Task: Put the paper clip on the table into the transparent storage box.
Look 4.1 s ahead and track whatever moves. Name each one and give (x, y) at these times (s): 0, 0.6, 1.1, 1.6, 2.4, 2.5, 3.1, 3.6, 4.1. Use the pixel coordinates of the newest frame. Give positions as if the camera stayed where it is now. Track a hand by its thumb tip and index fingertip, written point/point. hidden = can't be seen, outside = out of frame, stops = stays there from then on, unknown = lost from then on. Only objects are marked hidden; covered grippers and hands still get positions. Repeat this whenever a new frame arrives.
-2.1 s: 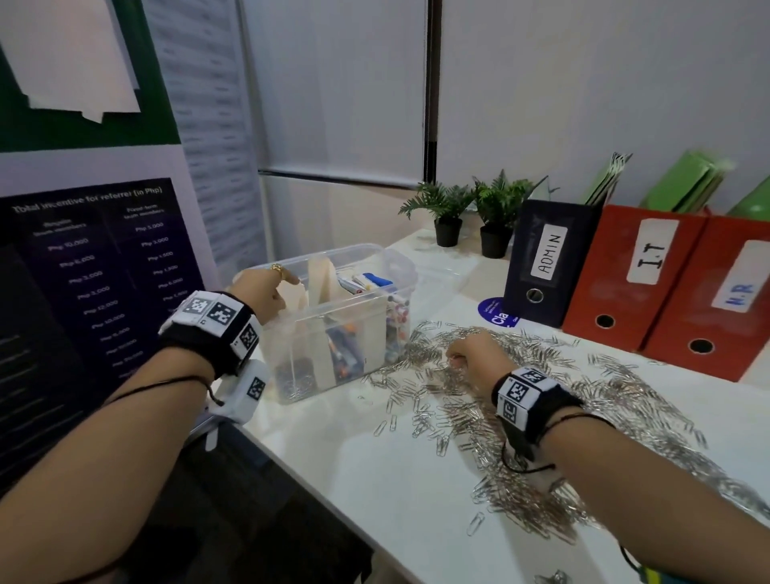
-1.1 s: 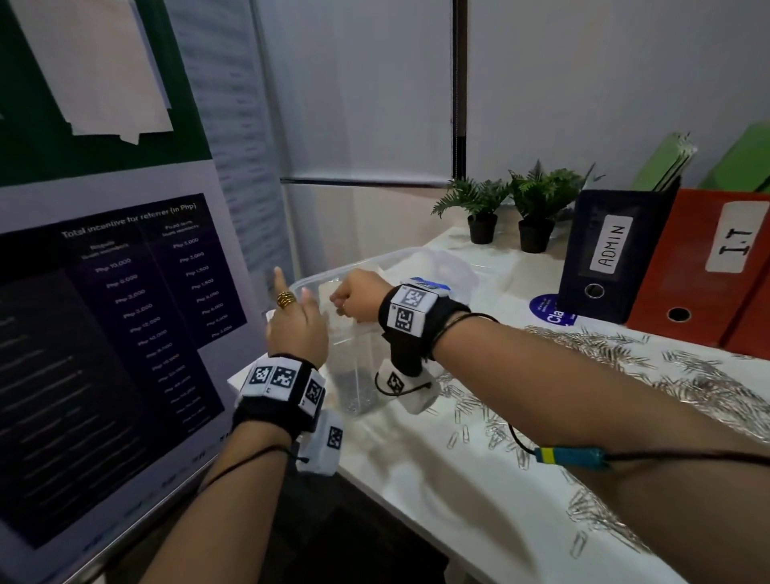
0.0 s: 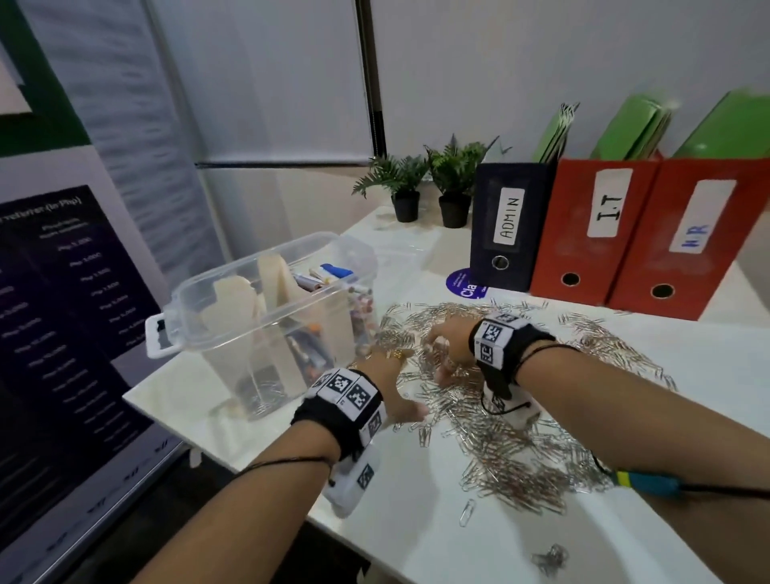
bunch of silver paper clips: hidden (414, 395) (409, 366) (276, 269) hidden hidden hidden hidden hidden
bunch of silver paper clips: hidden hidden (433, 350) (435, 348) (396, 303) (355, 281) (235, 320) hidden hidden
left hand: (429, 415)/(405, 352) (408, 395)/(410, 390) (407, 366)/(410, 369) (277, 268)/(277, 266) (231, 309)/(238, 308) (223, 301)/(232, 293) (181, 298)/(181, 281) (181, 297)/(190, 279) (366, 340)/(368, 328)
right hand: (443, 372)/(430, 338) (437, 353)/(444, 355) (446, 344)/(435, 341) (447, 339)/(435, 340) (386, 296)/(382, 294) (350, 274)/(344, 274) (228, 324)/(224, 314) (243, 308)/(218, 301) (443, 365)/(435, 358)

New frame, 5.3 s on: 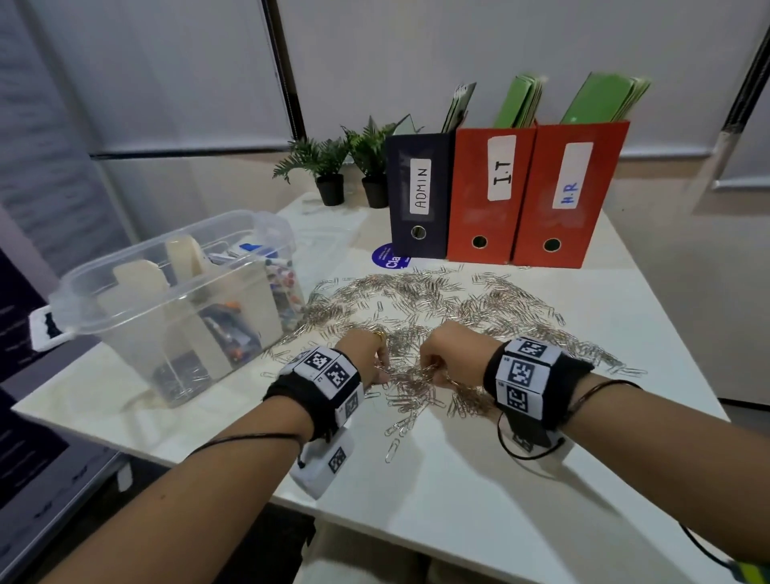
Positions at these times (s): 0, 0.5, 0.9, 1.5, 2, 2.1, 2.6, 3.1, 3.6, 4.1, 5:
bunch of silver paper clips: (387, 371) (368, 338) (294, 293) (138, 283) hidden hidden hidden hidden hidden hidden hidden
bunch of silver paper clips: (426, 374) (413, 326) (348, 290) (161, 259) (147, 294) hidden hidden hidden hidden hidden hidden
left hand: (385, 375)/(381, 362) (372, 335)/(369, 328) (295, 282)/(290, 276) (129, 296)/(140, 281) (85, 312)/(101, 264) (85, 310)/(100, 261) (138, 260)/(121, 219) (332, 356)/(319, 329) (335, 326)/(337, 313) (332, 322)/(332, 316) (285, 272)/(288, 262)
right hand: (440, 369)/(428, 366) (421, 324)/(410, 326) (351, 290)/(346, 278) (164, 265)/(160, 255) (122, 289)/(145, 296) (134, 283)/(140, 291) (194, 239)/(202, 238) (351, 316)/(353, 297) (362, 314)/(362, 312) (370, 291)/(362, 295) (371, 289)/(366, 299)

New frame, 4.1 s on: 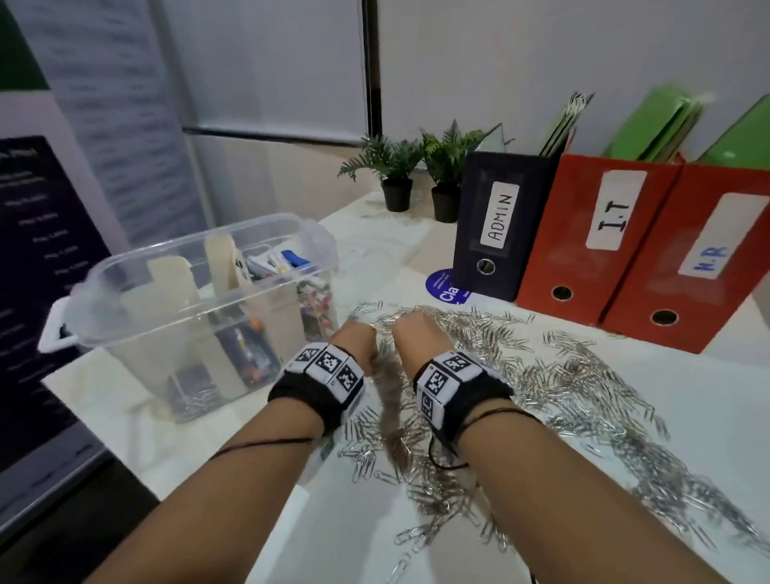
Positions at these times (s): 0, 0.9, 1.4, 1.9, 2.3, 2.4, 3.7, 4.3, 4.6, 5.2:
bunch of silver paper clips: hidden (321, 306) (138, 292) hidden hidden hidden hidden hidden hidden hidden
bunch of silver paper clips: hidden (395, 334) (262, 269) (161, 295) hidden hidden hidden hidden hidden hidden
bunch of silver paper clips: hidden hidden hidden hidden hidden hidden (432, 432) (405, 368) (237, 281) hidden
bunch of silver paper clips: hidden hidden hidden hidden hidden hidden (489, 397) (457, 356) (354, 306) (146, 288)
left hand: (364, 359)/(367, 350) (316, 305)/(322, 292) (141, 293)/(148, 278) (126, 286)/(113, 252) (88, 263)/(108, 241) (89, 270)/(112, 248) (424, 444)/(428, 420) (407, 360)/(408, 347) (229, 273)/(229, 263) (100, 271)/(100, 240)
right hand: (414, 335)/(404, 336) (415, 335)/(406, 348) (273, 267)/(261, 268) (134, 293)/(165, 280) (167, 296)/(154, 288) (174, 299)/(158, 282) (502, 392)/(486, 382) (463, 348)/(449, 346) (351, 299)/(347, 286) (126, 292)/(135, 268)

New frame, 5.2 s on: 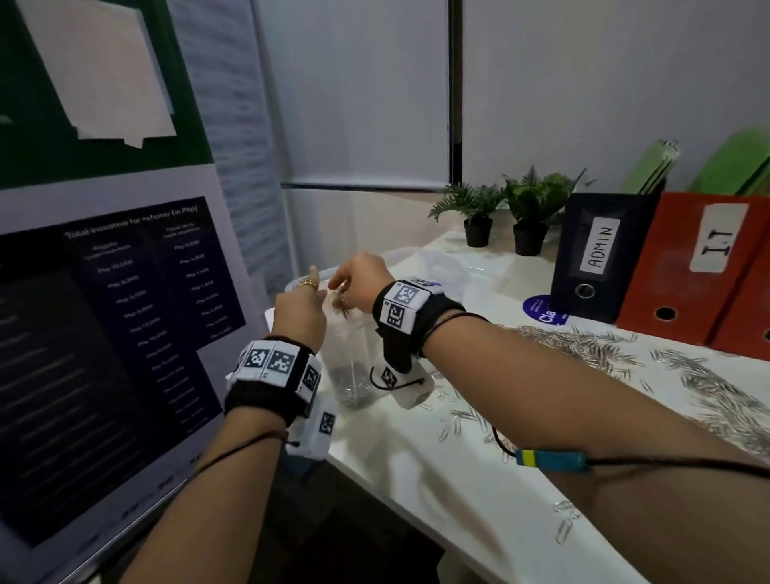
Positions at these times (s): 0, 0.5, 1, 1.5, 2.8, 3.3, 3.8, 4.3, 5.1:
bunch of silver paper clips: hidden hidden hidden hidden (479, 396) (484, 403) (419, 305) (343, 309) hidden
bunch of silver paper clips: hidden hidden hidden hidden (495, 386) (504, 365) (500, 365) (499, 362) hidden
left hand: (315, 288)/(309, 267) (335, 292)/(324, 274) (453, 334)/(458, 320) (452, 398)/(443, 380) (491, 413)/(477, 381) (483, 402)/(480, 398) (422, 298)/(421, 296) (342, 309)/(343, 299) (296, 321)/(306, 289)
right hand: (332, 303)/(332, 287) (355, 301)/(338, 288) (486, 293)/(482, 293) (465, 341)/(458, 338) (507, 373)/(492, 369) (519, 357)/(500, 357) (511, 360)/(492, 359) (506, 358)/(490, 358) (351, 302)/(328, 297)

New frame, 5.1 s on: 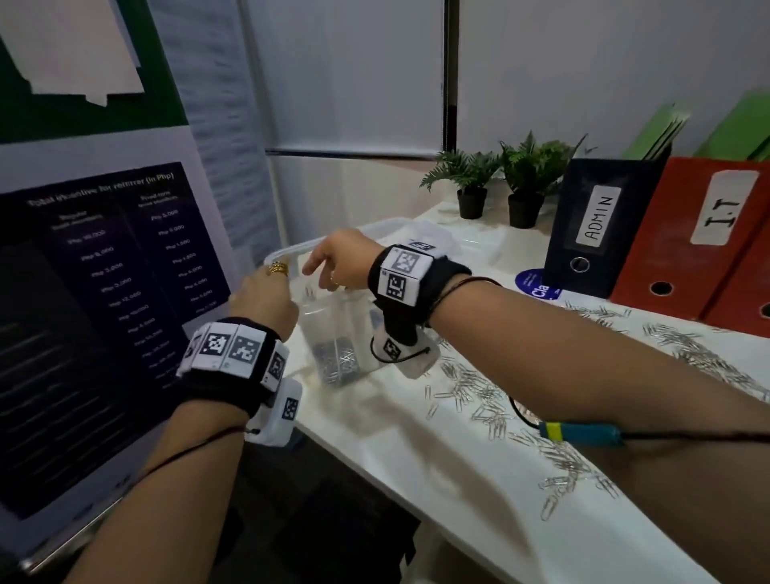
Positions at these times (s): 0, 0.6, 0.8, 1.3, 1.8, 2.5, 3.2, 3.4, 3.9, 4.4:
bunch of silver paper clips: hidden hidden hidden (490, 388) (485, 374) (336, 268) hidden hidden hidden hidden
bunch of silver paper clips: hidden hidden hidden (514, 383) (502, 374) (462, 294) hidden hidden hidden hidden
left hand: (272, 296)/(284, 261) (431, 329)/(429, 301) (498, 402)/(478, 370) (491, 399)/(483, 377) (482, 372)/(483, 371) (335, 276)/(335, 273) (297, 280)/(305, 271) (314, 267)/(315, 251) (499, 406)/(498, 364) (509, 398)/(505, 367)
right hand: (331, 276)/(306, 270) (482, 331)/(469, 322) (534, 373)/(519, 359) (525, 376)/(516, 369) (516, 372)/(501, 365) (459, 297)/(454, 291) (324, 273)/(320, 251) (332, 271)/(329, 247) (527, 352)/(520, 344) (549, 390)/(538, 370)

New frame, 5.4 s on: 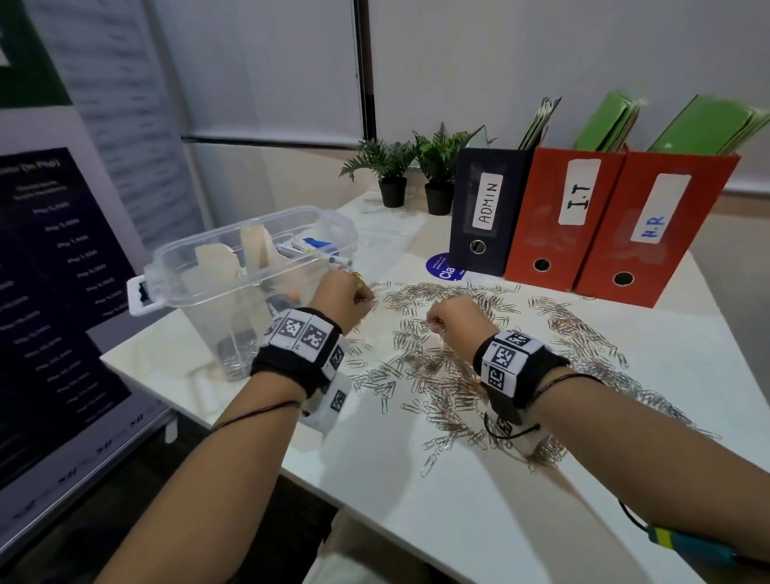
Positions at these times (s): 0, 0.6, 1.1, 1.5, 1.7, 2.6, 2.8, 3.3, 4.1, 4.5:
bunch of silver paper clips: (368, 301) (218, 262) hidden hidden hidden hidden hidden hidden hidden hidden
bunch of silver paper clips: (433, 328) (365, 280) (212, 243) hidden hidden hidden hidden hidden hidden hidden
bunch of silver paper clips: hidden hidden hidden hidden hidden (394, 370) (399, 375) (386, 357) (217, 271) hidden
bunch of silver paper clips: hidden hidden hidden hidden hidden hidden (430, 367) (431, 336) (273, 247) (210, 260)
left hand: (369, 297)/(372, 292) (213, 267)/(225, 264) (182, 266)/(184, 235) (167, 271)/(176, 234) (186, 266)/(191, 233) (410, 407)/(384, 355) (401, 388)/(395, 359) (378, 344)/(387, 351) (215, 267)/(216, 269) (176, 265)/(174, 239)
right hand: (443, 320)/(435, 331) (370, 276)/(367, 280) (209, 237)/(207, 232) (204, 276)/(210, 263) (213, 274)/(218, 263) (429, 369)/(421, 355) (439, 353)/(427, 356) (444, 329)/(423, 326) (265, 235)/(252, 232) (201, 256)/(196, 246)

